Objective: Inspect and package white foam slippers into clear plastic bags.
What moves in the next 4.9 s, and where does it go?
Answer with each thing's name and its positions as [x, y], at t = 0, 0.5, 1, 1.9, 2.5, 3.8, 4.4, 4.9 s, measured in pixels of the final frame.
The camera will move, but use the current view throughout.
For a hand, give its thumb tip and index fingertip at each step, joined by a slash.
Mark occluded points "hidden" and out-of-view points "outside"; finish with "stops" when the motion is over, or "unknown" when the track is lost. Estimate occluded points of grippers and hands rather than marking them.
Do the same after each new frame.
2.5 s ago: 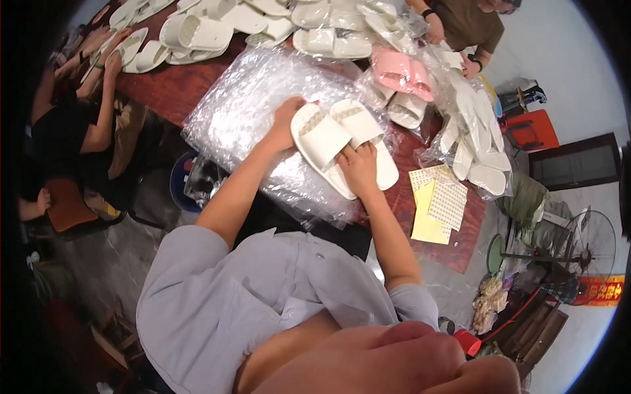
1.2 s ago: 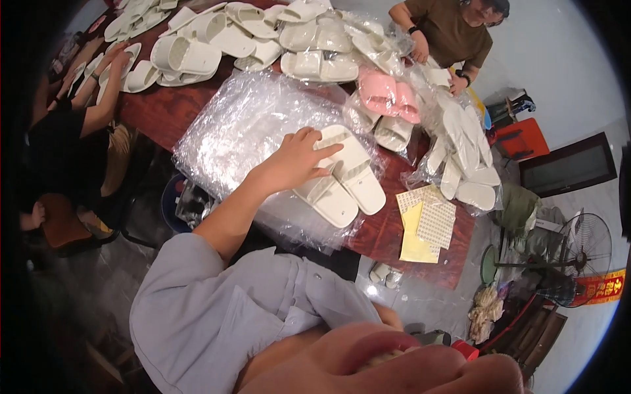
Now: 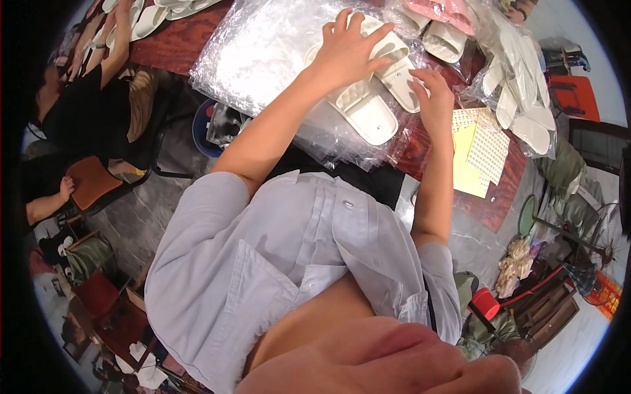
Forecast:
pair of white foam slippers: [370, 81] [370, 81] [370, 81] [370, 81] [370, 81] [383, 64] outside hidden
left hand: [387, 63]/[394, 30] [380, 63]/[391, 41] [381, 64]/[390, 43] [383, 63]/[392, 41] [388, 70]/[394, 45] [355, 77]/[347, 37] [362, 85]/[363, 53] [355, 84]/[357, 56]
right hand: [417, 85]/[416, 72] [400, 78]/[403, 73] [414, 101]/[417, 95] [385, 132]/[388, 127] [386, 131]/[390, 123] [404, 82]/[403, 74] outside [366, 99]/[341, 80]

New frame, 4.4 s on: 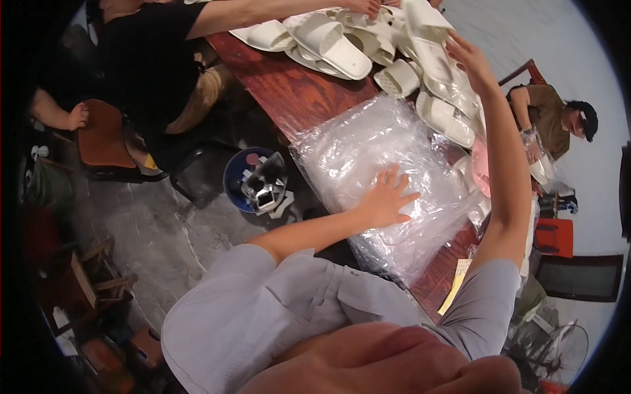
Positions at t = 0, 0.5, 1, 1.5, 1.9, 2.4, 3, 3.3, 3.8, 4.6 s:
pair of white foam slippers: [429, 35] hidden hidden hidden hidden hidden [409, 72] stops
pair of white foam slippers: [519, 226] [519, 226] [519, 226] [519, 226] [518, 194] [531, 229] [453, 181] [420, 201] [420, 207] [412, 202]
clear plastic bag: [519, 224] [519, 224] [519, 224] [519, 224] [515, 187] [537, 226] [467, 186] [423, 212] [420, 226] [418, 216]
left hand: [408, 220]/[421, 196] [402, 217]/[414, 194] [399, 214]/[414, 192] [391, 249]/[413, 232] [400, 250]/[422, 232] [400, 253]/[421, 242] [401, 254]/[414, 239] [404, 240]/[415, 223] [400, 242]/[416, 228] [409, 275]/[429, 266]
right hand: [454, 44]/[452, 40] [413, 238]/[399, 214] [407, 268]/[414, 239] [454, 240]/[474, 218] [506, 206]/[520, 198] [564, 235]/[561, 232] [501, 237]/[503, 223] [415, 260]/[414, 256] [465, 261]/[464, 252] [474, 256]/[479, 245]

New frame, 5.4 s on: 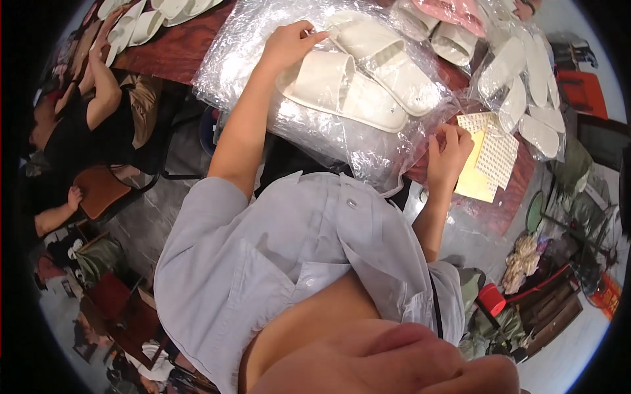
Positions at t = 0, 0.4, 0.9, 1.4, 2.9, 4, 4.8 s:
pair of white foam slippers: [363, 77] [351, 61] [331, 61] [333, 68] [349, 72] [342, 70] [335, 65]
clear plastic bag: [375, 97] [362, 80] [357, 78] [346, 82] [360, 85] [356, 82] [353, 81]
left hand: [324, 35]/[313, 36] [303, 24]/[306, 27] [313, 24]/[306, 23] [296, 32]/[291, 10] [312, 36]/[317, 23] [310, 36]/[314, 22] [304, 34]/[306, 17]
right hand: [431, 142]/[438, 131] [419, 130]/[430, 119] [414, 115]/[437, 93] [413, 141]/[413, 107] [418, 122]/[434, 129] [404, 118]/[402, 87] [343, 79]/[335, 67]

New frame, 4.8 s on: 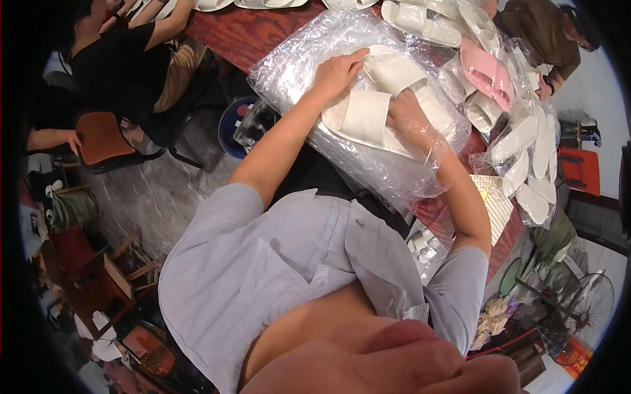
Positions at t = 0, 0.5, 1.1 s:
pair of white foam slippers: [386, 104] [416, 144] [414, 154]
left hand: [362, 67]/[368, 52] [345, 59]/[365, 45] [408, 127]/[421, 106]
right hand: [383, 118]/[380, 106] [421, 160]/[422, 155] [417, 165]/[417, 162]

